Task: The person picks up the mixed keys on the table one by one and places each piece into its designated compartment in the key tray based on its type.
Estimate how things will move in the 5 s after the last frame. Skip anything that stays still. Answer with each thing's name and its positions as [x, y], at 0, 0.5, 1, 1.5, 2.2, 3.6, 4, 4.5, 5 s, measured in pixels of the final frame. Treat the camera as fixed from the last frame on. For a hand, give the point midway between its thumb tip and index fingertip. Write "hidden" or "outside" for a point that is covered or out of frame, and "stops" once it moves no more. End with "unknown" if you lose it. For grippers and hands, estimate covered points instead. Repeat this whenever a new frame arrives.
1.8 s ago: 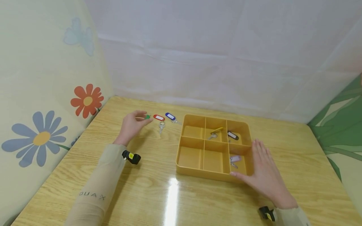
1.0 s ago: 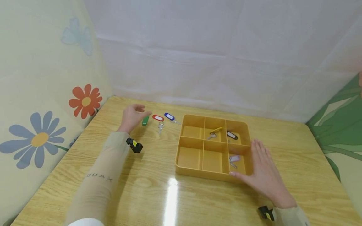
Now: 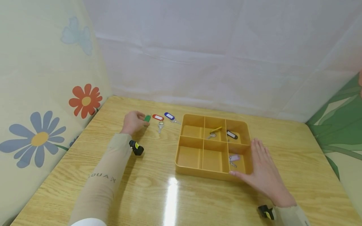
left hand: [141, 120] [140, 120] [140, 119] [140, 117] [138, 115] [136, 112] [138, 111] [138, 110] [139, 107]

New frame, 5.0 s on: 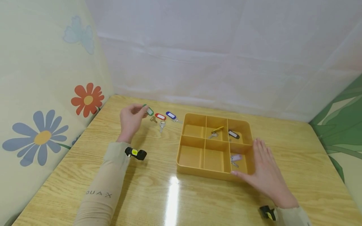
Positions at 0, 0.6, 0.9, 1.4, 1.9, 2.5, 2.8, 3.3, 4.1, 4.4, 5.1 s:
key with green tag: [150, 112] [154, 110] [156, 111] [158, 111] [161, 111] [164, 110] [166, 110] [170, 111] [177, 115] [181, 118] [190, 122]
left hand: [141, 106] [145, 105] [147, 106] [149, 105] [151, 105] [153, 105] [155, 105] [160, 106] [167, 110] [172, 113] [181, 117]

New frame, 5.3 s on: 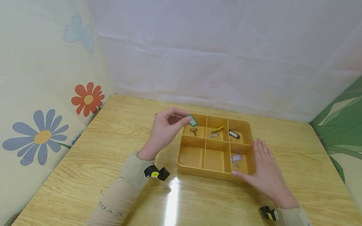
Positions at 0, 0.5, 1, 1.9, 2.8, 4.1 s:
key with green tag: [193, 122] [202, 128] [210, 136] [216, 144] [211, 156] [211, 156]
left hand: [184, 118] [193, 122] [203, 131] [209, 140] [208, 138] [203, 133]

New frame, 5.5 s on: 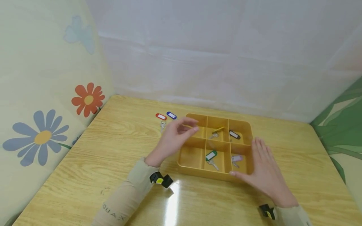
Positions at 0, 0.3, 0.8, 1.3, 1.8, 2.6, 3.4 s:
left hand: [192, 126] [187, 123] [180, 117] [175, 113] [169, 108] [164, 105] [159, 100]

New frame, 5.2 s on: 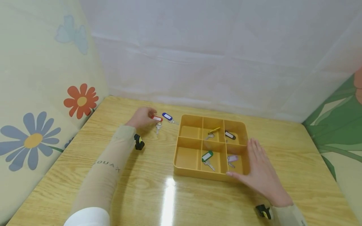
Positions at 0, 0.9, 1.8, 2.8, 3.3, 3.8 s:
left hand: [151, 117] [149, 120] [150, 120] [153, 117] [154, 113] [153, 109]

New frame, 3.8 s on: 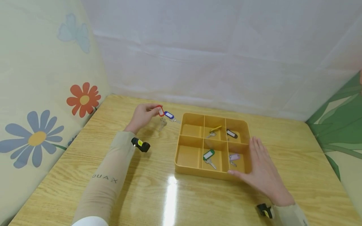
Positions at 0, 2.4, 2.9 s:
left hand: [154, 108] [159, 102] unknown

